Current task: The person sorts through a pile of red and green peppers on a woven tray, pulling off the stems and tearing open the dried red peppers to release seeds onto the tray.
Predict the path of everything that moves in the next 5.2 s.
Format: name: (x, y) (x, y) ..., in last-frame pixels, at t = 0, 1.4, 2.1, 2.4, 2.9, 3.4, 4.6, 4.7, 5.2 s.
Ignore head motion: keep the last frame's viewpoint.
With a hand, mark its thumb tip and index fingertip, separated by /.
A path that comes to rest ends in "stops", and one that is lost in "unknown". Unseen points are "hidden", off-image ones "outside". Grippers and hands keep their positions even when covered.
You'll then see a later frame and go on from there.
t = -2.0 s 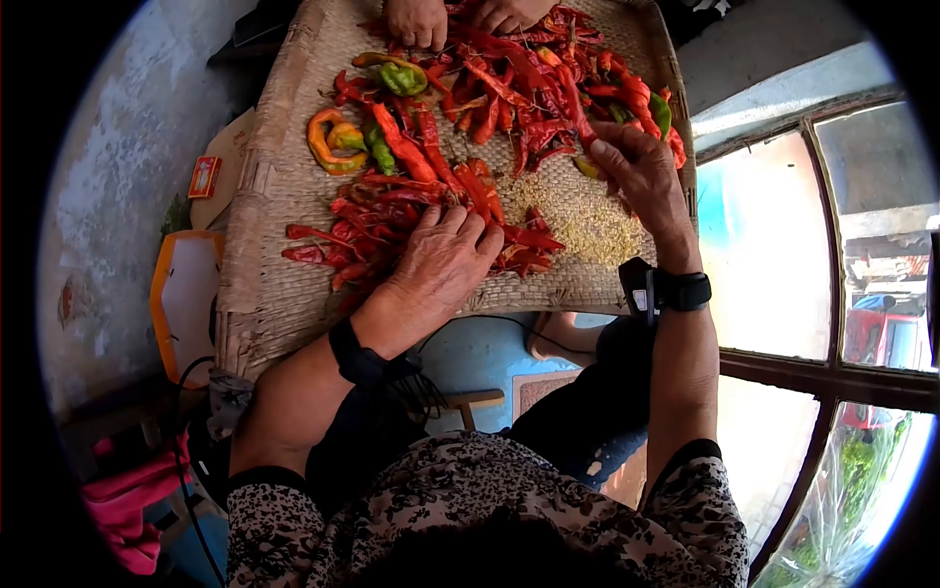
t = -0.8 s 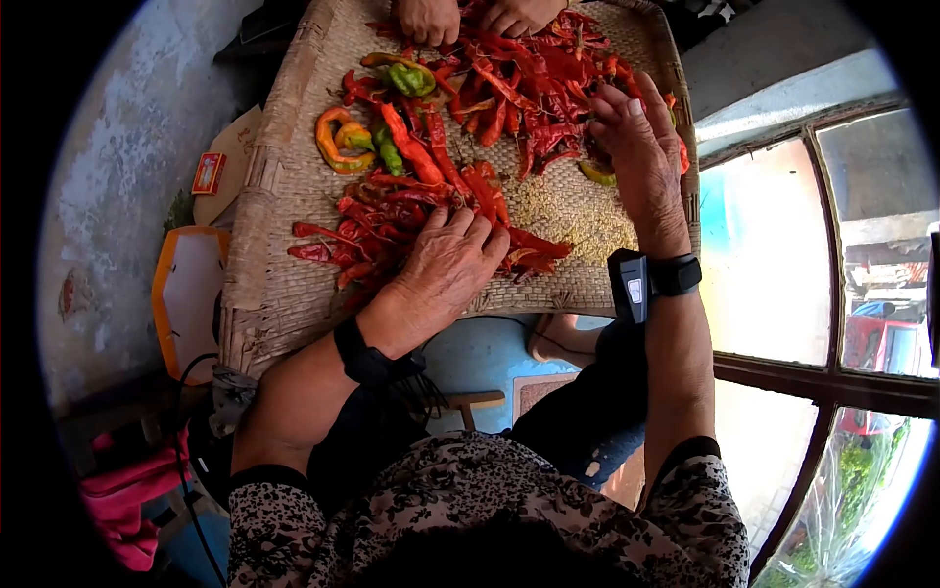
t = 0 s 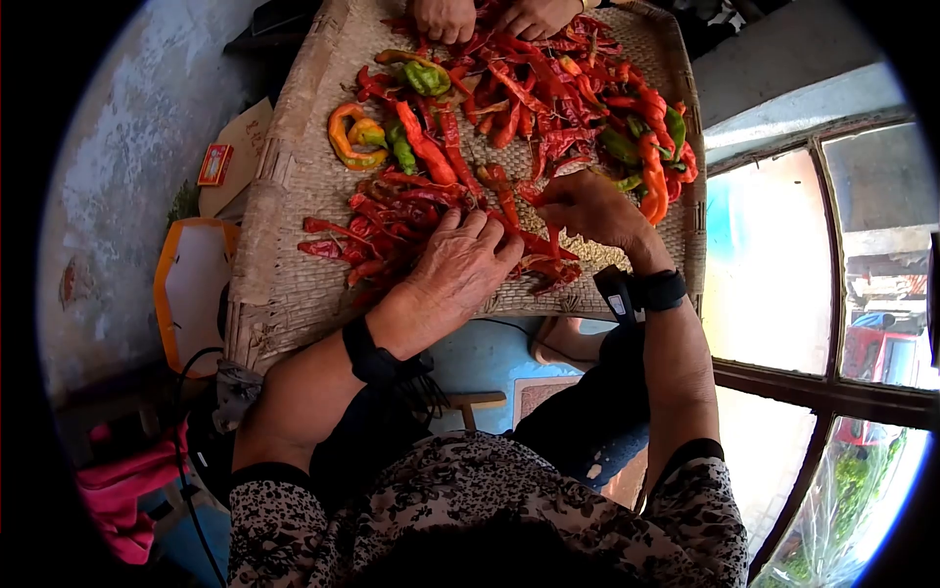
plump orange-red pepper: (425, 146) (425, 146) (425, 146) (425, 146) (396, 171) (430, 212) stops
dried orange-red pepper: (504, 193) (504, 193) (563, 124) hidden hidden hidden hidden hidden hidden
flat dried red pepper: (451, 141) (451, 141) (451, 141) (451, 141) (420, 143) (529, 181) hidden hidden hidden
left hand: (482, 266)/(513, 233) (482, 263)/(513, 231) (478, 264)/(510, 230) (482, 265)/(504, 238) (479, 269)/(485, 249) (486, 267)/(502, 232) stops
right hand: (537, 191)/(544, 186) (539, 160)/(544, 141) (569, 122)/(565, 116) (459, 132)/(475, 133) (402, 171)/(415, 168) (517, 198)/(519, 193) (460, 130)/(460, 131) (486, 132)/(490, 140) (439, 117)/(441, 103)

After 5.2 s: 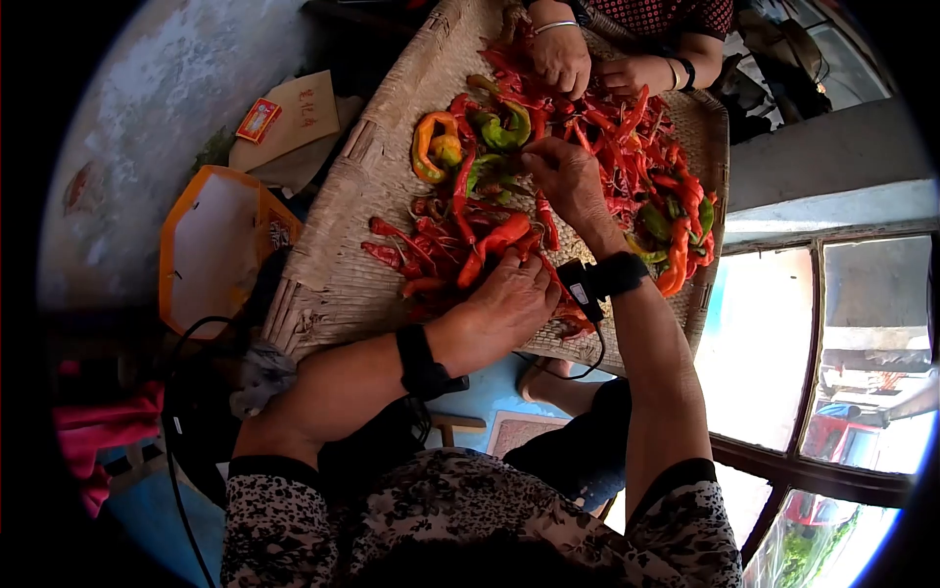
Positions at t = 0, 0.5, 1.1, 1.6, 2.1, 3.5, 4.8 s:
long thin red pepper: (461, 193) (461, 193) (461, 193) (461, 193) (461, 193) (461, 193) (457, 216)
curved green pepper: (482, 163) (482, 163) (482, 163) (482, 163) (482, 163) (482, 163) (465, 175)
left hand: (529, 300)/(546, 276) (529, 306)/(546, 279) (523, 306)/(542, 277) (527, 306)/(549, 278) (521, 308)/(544, 279) (525, 304)/(548, 279) (534, 309)/(540, 300)
right hand: (521, 157)/(523, 143) (656, 150)/(641, 158) (516, 206)/(525, 191) (623, 147)/(607, 147) (500, 170)/(510, 146) (555, 199)/(569, 187) (486, 186)/(473, 161)

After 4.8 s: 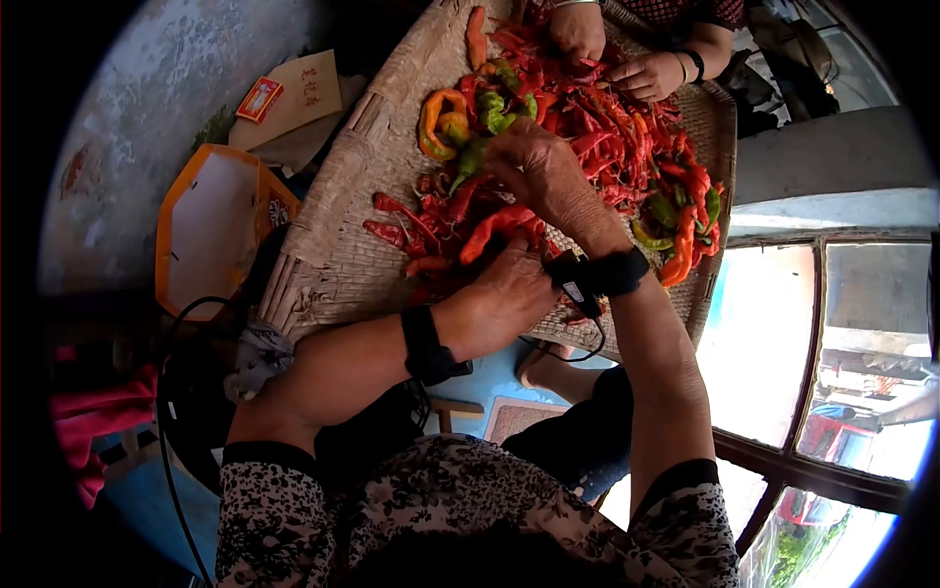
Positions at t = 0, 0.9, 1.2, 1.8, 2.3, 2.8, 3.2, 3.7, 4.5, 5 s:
long thin red pepper: (466, 193) (495, 177) hidden hidden hidden hidden hidden hidden hidden hidden
left hand: (539, 292)/(545, 284) (531, 294)/(558, 269) (528, 290)/(550, 264) (530, 291)/(553, 263) (518, 290)/(558, 263) (521, 291)/(559, 265) (524, 286)/(560, 265) (560, 247)/(587, 223) (590, 222)/(582, 203) (564, 179)/(558, 166)
right hand: (494, 165)/(481, 139) (512, 174)/(505, 163) (649, 115)/(651, 111) (581, 216)/(581, 206) (601, 217)/(609, 191) (602, 231)/(610, 231) (644, 203)/(664, 167) (625, 205)/(618, 201) (573, 236)/(581, 205) (606, 236)/(613, 213)

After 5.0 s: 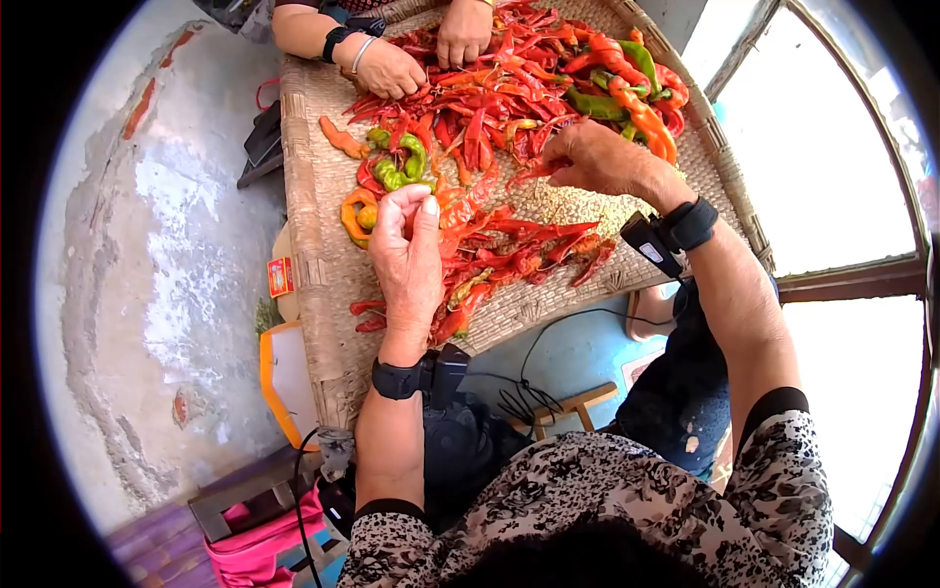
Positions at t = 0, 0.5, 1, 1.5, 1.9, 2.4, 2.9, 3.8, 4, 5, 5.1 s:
dried orange pepper: hidden (475, 216) (515, 133) hidden hidden hidden hidden hidden hidden hidden hidden
wrinkled orange-red pepper: hidden hidden hidden (492, 240) (507, 107) (460, 87) hidden hidden hidden hidden hidden
left hand: (432, 196)/(426, 188) (474, 213)/(466, 193) (460, 208)/(451, 188) (503, 233)/(501, 204) (452, 206)/(451, 195) (458, 205)/(457, 198) (450, 233)/(440, 205) (484, 242)/(473, 202) (487, 245)/(488, 219) (497, 260)/(503, 241) (487, 253)/(493, 233)
right hand: (543, 186)/(540, 158) (493, 228)/(493, 209) (533, 85)/(521, 88) (497, 225)/(495, 225) (539, 79)/(534, 57) (508, 229)/(527, 234) (546, 104)/(545, 90) (534, 107)/(532, 73) (512, 219)/(482, 186) (513, 202)/(500, 179) (520, 239)/(506, 225)

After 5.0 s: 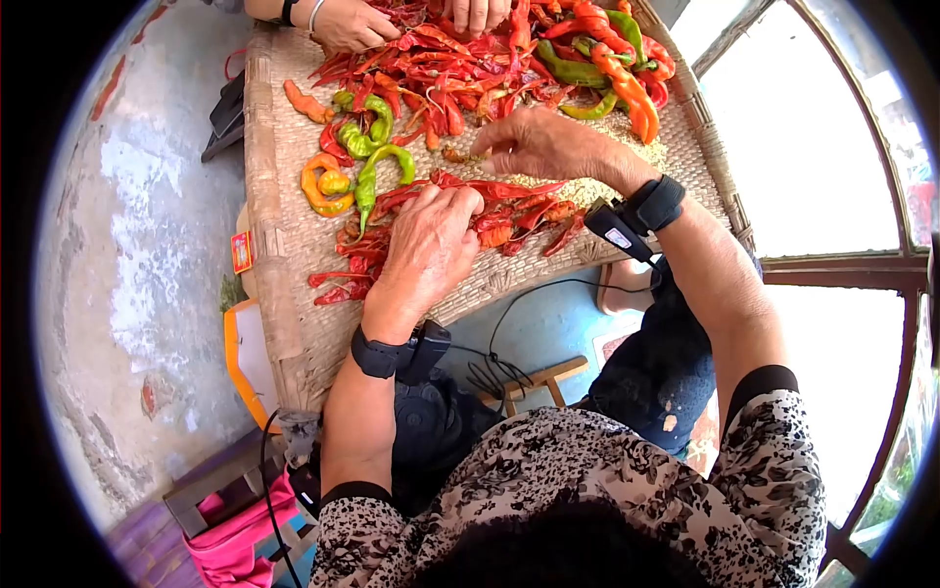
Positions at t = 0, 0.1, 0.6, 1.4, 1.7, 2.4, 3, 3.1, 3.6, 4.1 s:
small shriveled brown pepper: (458, 154) (458, 154) (458, 154) (486, 65) (498, 32) hidden hidden hidden hidden hidden
broad dried red pepper: hidden hidden hidden (512, 204) (512, 204) (512, 204) (512, 204) (520, 217) (458, 25) hidden
left hand: (465, 227)/(472, 206) (454, 219)/(460, 197) (461, 213)/(453, 188) (453, 210)/(446, 202) (457, 214)/(451, 201) (448, 214)/(451, 187) (447, 214)/(442, 197) (448, 213)/(443, 197) (461, 216)/(454, 202) (457, 214)/(461, 203)
right hand: (483, 165)/(470, 142) (489, 205)/(475, 190) (495, 177)/(497, 178) (489, 155)/(488, 143) (516, 29)/(510, 25) (498, 194)/(496, 189) (544, 188)/(520, 171) (542, 191)/(531, 182) (517, 70)/(530, 41) (486, 216)/(469, 201)

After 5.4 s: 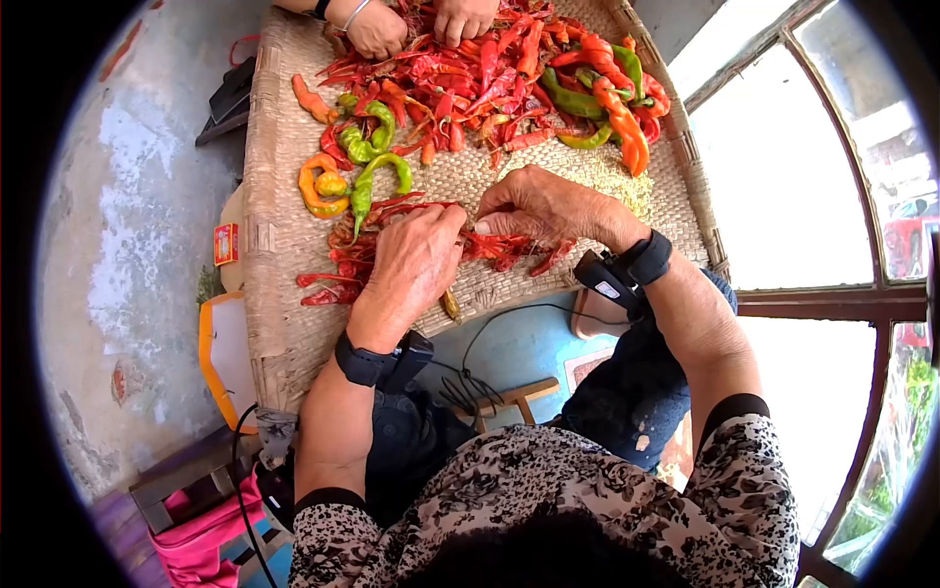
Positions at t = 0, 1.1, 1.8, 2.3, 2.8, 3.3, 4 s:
right hand: (486, 226)/(481, 220) (482, 229)/(474, 212) (525, 203)/(512, 184) (529, 201)/(532, 193) (500, 239)/(491, 217) (503, 226)/(499, 215) (541, 231)/(523, 207)

